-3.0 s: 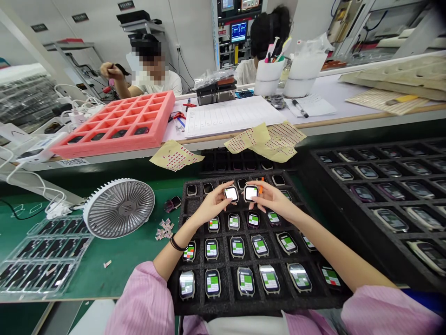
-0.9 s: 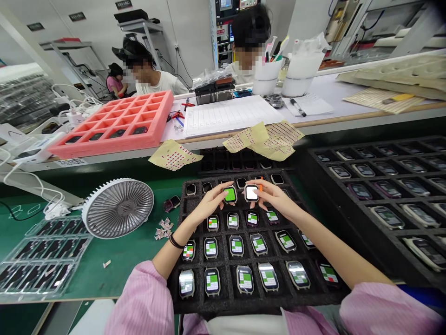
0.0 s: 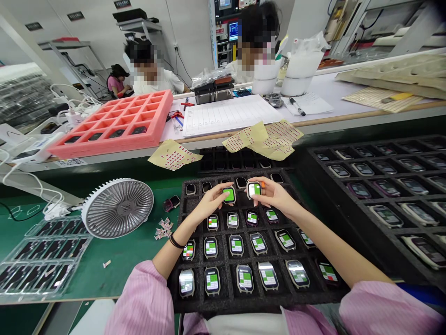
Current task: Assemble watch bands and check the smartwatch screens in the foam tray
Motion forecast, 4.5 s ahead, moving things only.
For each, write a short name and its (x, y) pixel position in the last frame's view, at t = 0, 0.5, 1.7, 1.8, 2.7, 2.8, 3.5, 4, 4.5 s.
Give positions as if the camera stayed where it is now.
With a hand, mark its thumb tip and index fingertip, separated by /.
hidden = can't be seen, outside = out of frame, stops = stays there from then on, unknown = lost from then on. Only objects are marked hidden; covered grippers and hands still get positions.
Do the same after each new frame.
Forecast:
silver smartwatch body: (228, 195) (229, 194) (230, 195) (236, 198) (238, 208) (238, 207) (234, 205) stops
silver smartwatch body: (254, 190) (260, 191) (248, 192) (246, 197) (246, 204) (247, 204) (243, 202) stops
orange stick tool: (263, 187) hidden (257, 187) (252, 191) (251, 199) (251, 200) (299, 203) (305, 207) (301, 210)
left hand: (231, 193)/(234, 184) (231, 193)/(234, 184) (237, 205)/(236, 183) (239, 206)/(241, 187) (244, 215)/(247, 196) (244, 215)/(247, 197) (244, 215)/(243, 192) stops
right hand: (251, 196)/(248, 182) (255, 184)/(252, 184) (251, 189)/(242, 183) (247, 191)/(238, 186) (242, 212)/(233, 197) (240, 212)/(234, 197) (304, 203)/(275, 204) (318, 208)/(284, 214) (301, 209)/(275, 217)

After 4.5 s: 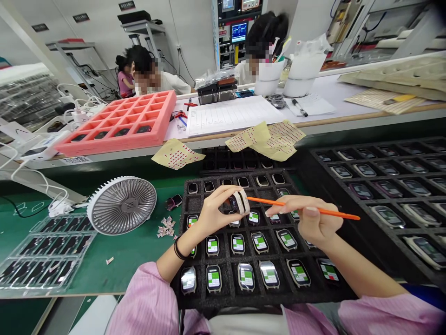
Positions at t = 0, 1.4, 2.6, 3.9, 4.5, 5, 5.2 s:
silver smartwatch body: (237, 203) (235, 202) (223, 193) (193, 203) stops
silver smartwatch body: (245, 201) (242, 199) (246, 197) (211, 202) (211, 202) hidden hidden
orange stick tool: (303, 207) (257, 198) (264, 197) (290, 188) (276, 186) (261, 184) (262, 185)
silver smartwatch body: (192, 221) (192, 221) hidden (194, 222) (190, 216) (218, 189) (219, 185)
silver smartwatch body: (284, 193) (284, 193) (284, 193) (284, 193) (280, 185) (249, 184) (251, 185)
left hand: (247, 214)/(245, 192) (242, 208)/(244, 193) (228, 204)/(221, 185) (190, 229)/(196, 218) (196, 224)/(192, 210) (220, 192)/(220, 183) (227, 195)/(223, 180)
right hand: (304, 206)/(278, 214) (240, 203)/(253, 198) (249, 196)/(260, 197) (282, 189)/(282, 189) (279, 177)/(274, 180) (247, 193)/(245, 180) (247, 195)/(246, 182)

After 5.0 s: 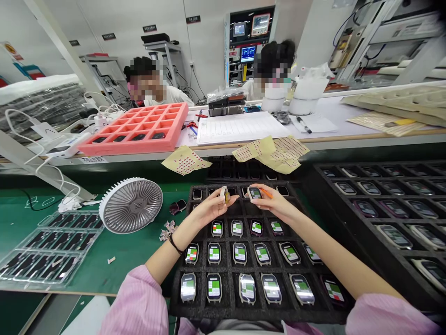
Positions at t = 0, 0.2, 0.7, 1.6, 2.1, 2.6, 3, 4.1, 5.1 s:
orange stick tool: (266, 194) (267, 195) (261, 196) (261, 199) (262, 197) (303, 200) (265, 198) (259, 198) (259, 197)
silver smartwatch body: (224, 195) (225, 192) (231, 197) (232, 201) (232, 200) (193, 236) (229, 198) (231, 199) (233, 198)
silver smartwatch body: (254, 194) (256, 195) (251, 197) (250, 204) (251, 202) (310, 216) (254, 203) (250, 202) (250, 202)
left hand: (226, 199)/(226, 190) (233, 202)/(228, 188) (239, 205)/(233, 189) (237, 199)/(235, 195) (238, 202)/(236, 193) (175, 257)/(197, 213) (234, 203)/(234, 190) stops
right hand: (251, 202)/(250, 189) (251, 204)/(251, 191) (252, 201)/(248, 191) (252, 202)/(246, 197) (251, 207)/(249, 196) (317, 227)/(282, 203) (252, 212)/(250, 194) (251, 203)/(246, 195) (251, 203)/(247, 195)

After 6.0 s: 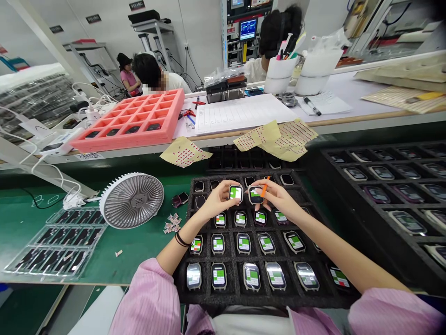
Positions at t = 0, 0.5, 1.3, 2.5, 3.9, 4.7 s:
orange stick tool: (265, 187) (262, 189) (265, 188) (265, 186) (261, 188) (257, 193)
silver smartwatch body: (236, 194) (235, 194) (237, 193) (237, 194) (241, 194) (239, 202)
silver smartwatch body: (256, 195) (253, 194) (255, 193) (256, 193) (254, 195) (246, 201)
left hand: (243, 199)/(238, 188) (238, 190)/(240, 186) (238, 192)/(241, 185) (243, 202)/(240, 188) (246, 205)/(244, 185) (246, 210)/(251, 192)
right hand: (255, 190)/(252, 188) (252, 199)/(249, 188) (254, 199)/(253, 187) (253, 200)/(253, 187) (251, 191)/(248, 187) (248, 205)/(241, 189)

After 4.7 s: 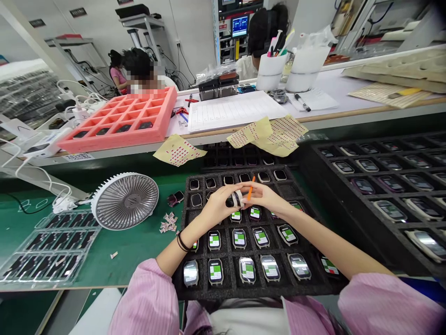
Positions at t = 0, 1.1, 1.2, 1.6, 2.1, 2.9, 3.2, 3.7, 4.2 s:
orange stick tool: (251, 189) hidden hidden (255, 204) (256, 198) (292, 204) (295, 203) (291, 206) (291, 209)
silver smartwatch body: (233, 199) (231, 209) (234, 207) (238, 206) (239, 203) (236, 210) stops
silver smartwatch body: (240, 197) (241, 207) (244, 206) (248, 207) (249, 203) (245, 208) stops
left hand: (240, 206)/(245, 189) (242, 219)/(242, 196) (243, 217)/(243, 193) (251, 210)/(249, 188) (249, 210)/(246, 187) (253, 222)/(245, 188) stops
right hand: (242, 202)/(235, 186) (244, 208)/(236, 199) (246, 207)/(239, 199) (258, 207)/(243, 196) (252, 210)/(243, 198) (286, 199)/(265, 207) (289, 197)/(268, 207) (281, 201)/(262, 210) (282, 203)/(262, 214)

